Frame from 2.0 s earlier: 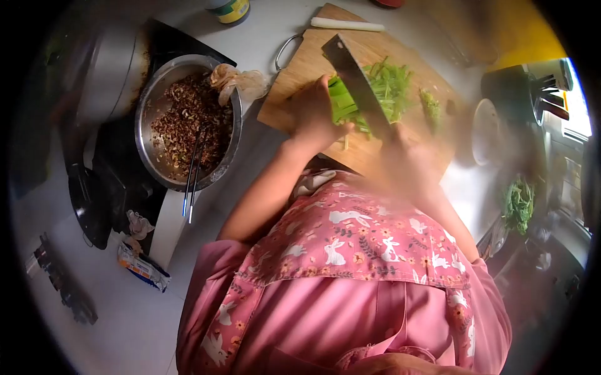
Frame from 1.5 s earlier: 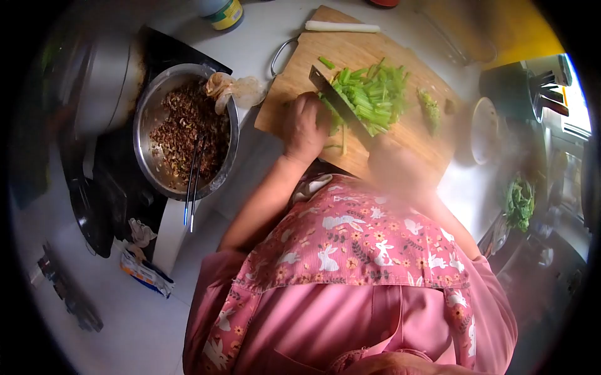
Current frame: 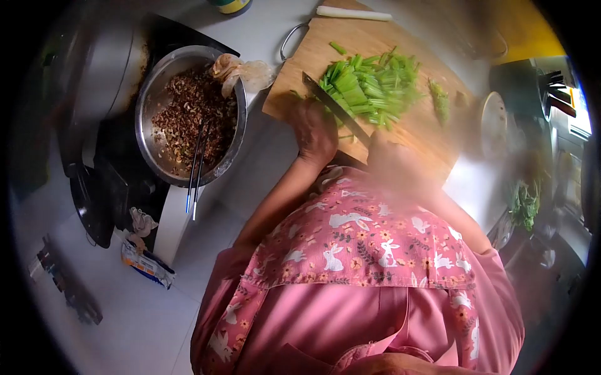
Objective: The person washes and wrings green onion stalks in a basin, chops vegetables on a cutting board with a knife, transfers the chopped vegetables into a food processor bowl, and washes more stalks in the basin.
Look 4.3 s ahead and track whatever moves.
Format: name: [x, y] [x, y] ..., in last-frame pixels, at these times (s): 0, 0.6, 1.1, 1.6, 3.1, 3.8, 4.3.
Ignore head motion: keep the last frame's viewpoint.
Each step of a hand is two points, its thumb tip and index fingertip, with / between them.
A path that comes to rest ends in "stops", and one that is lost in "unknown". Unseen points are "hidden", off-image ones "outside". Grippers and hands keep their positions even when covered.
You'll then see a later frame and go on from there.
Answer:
cleaver knife: [336, 108] [338, 93] [432, 76] [412, 91] [387, 66] [434, 126] [432, 95]
chopped green stalks: [370, 87] [370, 87] [362, 83] [361, 88] [343, 93] [384, 89] [394, 81]
left hand: [325, 121]/[320, 111] [327, 115]/[314, 102] [346, 84]/[327, 69] [353, 80]/[336, 63] [335, 106]/[306, 65] [385, 116]/[365, 51] [413, 105]/[407, 58]
right hand: [372, 156]/[379, 150] [366, 143]/[371, 133] [434, 114]/[438, 114] [422, 146]/[427, 126] [404, 121]/[409, 97] [426, 166]/[419, 170] [420, 133]/[414, 133]

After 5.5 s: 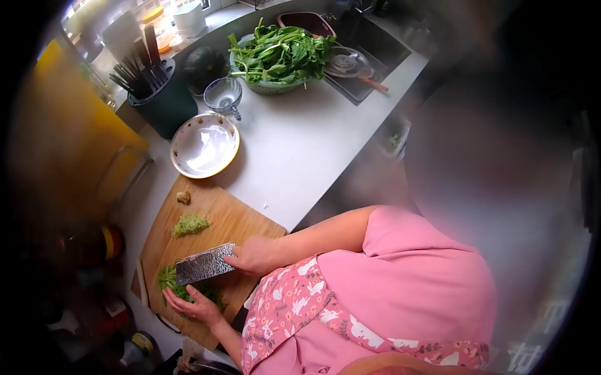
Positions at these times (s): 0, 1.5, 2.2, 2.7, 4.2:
cleaver knife: [207, 264] [229, 244] [229, 244] [229, 244] [205, 241]
chopped green stalks: [183, 284] [198, 276] [198, 276] [198, 276] [168, 287]
steel food processor bowl: hidden [423, 38] [434, 59] [354, 139] [273, 160]
left hand: [187, 287]/[168, 288] [323, 197]/[307, 181] [332, 232]/[314, 226] [271, 275]/[248, 280] [210, 287]/[163, 276]
right hand: [244, 271]/[226, 259] [424, 37]/[418, 45] [433, 67]/[427, 66] [390, 138]/[383, 139] [243, 246]/[250, 247]

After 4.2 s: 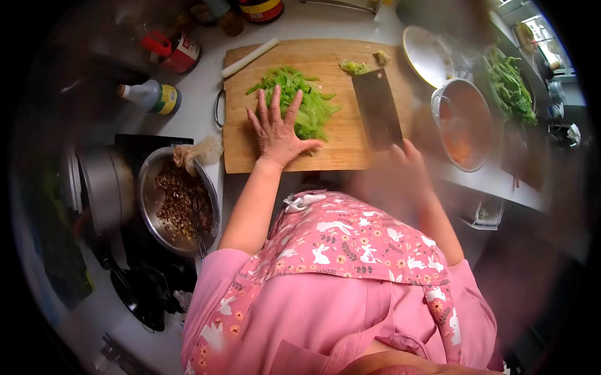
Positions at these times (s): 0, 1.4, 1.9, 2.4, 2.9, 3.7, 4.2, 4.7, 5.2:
cleaver knife: [377, 111] [349, 88] [504, 114] [495, 126] [514, 136] [346, 88] [351, 93] [334, 91] [317, 89]
chopped green stalks: [296, 103] [304, 88] [488, 90] [462, 127] [305, 110] [284, 115] [290, 104] [287, 100] [276, 102]
left hand: [319, 144]/[301, 91] [348, 97]/[341, 79] [497, 128]/[506, 110] [473, 127]/[477, 113] [474, 141]/[479, 115] [304, 81]/[301, 67] [303, 110]/[294, 85] [318, 157]/[292, 102] [297, 124]/[251, 89]
right hand: [394, 147]/[393, 154] [344, 138]/[341, 137] [468, 160]/[464, 154] [481, 163]/[483, 160] [500, 165]/[499, 165] [371, 130]/[374, 116] [359, 136]/[362, 125] [378, 113]/[372, 104] [346, 118]/[347, 119]

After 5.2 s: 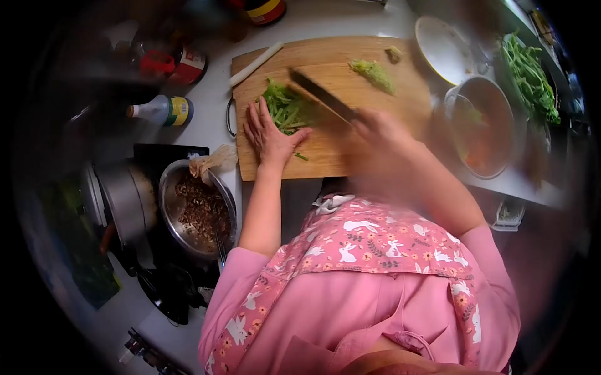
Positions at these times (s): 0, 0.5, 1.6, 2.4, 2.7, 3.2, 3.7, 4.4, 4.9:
cleaver knife: [324, 96] [298, 95] [538, 147] [548, 160] [457, 115] [352, 111] [303, 130] [512, 133] [531, 148]
chopped green stalks: [286, 108] [288, 103] [523, 122] [479, 148] stops
left hand: [308, 130]/[258, 98] [310, 100]/[279, 81] [536, 152]/[545, 132] [493, 158]/[501, 131] [309, 92]/[296, 74] [308, 151]/[290, 128] [301, 126]/[274, 115] [507, 126]/[514, 122] [473, 134]/[483, 115]
right hand: [357, 124]/[359, 123] [313, 132]/[315, 138] [512, 179]/[507, 172] [527, 183]/[525, 178] [468, 173]/[469, 157] [379, 141]/[380, 149] [326, 159]/[328, 165] [490, 182]/[490, 172] [516, 186]/[516, 177]

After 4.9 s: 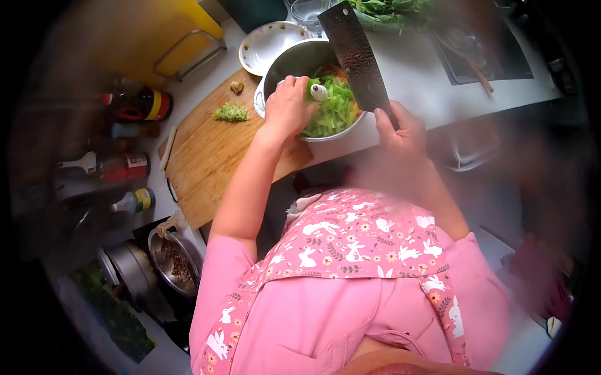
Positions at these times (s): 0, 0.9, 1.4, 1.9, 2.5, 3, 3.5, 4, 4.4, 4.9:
cleaver knife: [357, 61] [379, 65] [367, 58] [217, 181] [208, 244] [208, 244] hidden hidden hidden hidden
left hand: [312, 102]/[307, 79] [305, 98]/[311, 91] [279, 105]/[276, 96] [228, 203]/[222, 199] [298, 316]/[300, 315] [363, 298]/[363, 297] [359, 316]/[359, 314] [355, 295]/[352, 294] [346, 273]/[345, 278] [351, 276]/[344, 277]
right hand: [379, 114]/[376, 105] [399, 119]/[395, 111] [388, 108]/[383, 99] [284, 200]/[252, 182] [239, 251]/[231, 243] [256, 214]/[243, 212] [317, 280]/[310, 277] [362, 284]/[359, 281] [350, 270]/[348, 261] [351, 270]/[351, 266]

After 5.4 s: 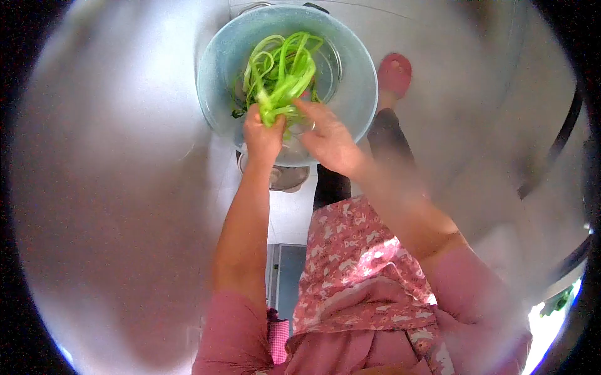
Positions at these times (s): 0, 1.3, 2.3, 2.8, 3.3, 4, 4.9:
bunch of long green stalks: [282, 89] outside outside [260, 374] [292, 329] [310, 356] outside
left hand: [284, 116]/[271, 107] outside outside outside [280, 308]/[289, 290] [314, 359]/[316, 329] [322, 371]/[310, 372]
right hand: [303, 136]/[292, 106] outside outside [338, 285]/[287, 276] [288, 292]/[281, 277] [287, 319]/[276, 289] outside

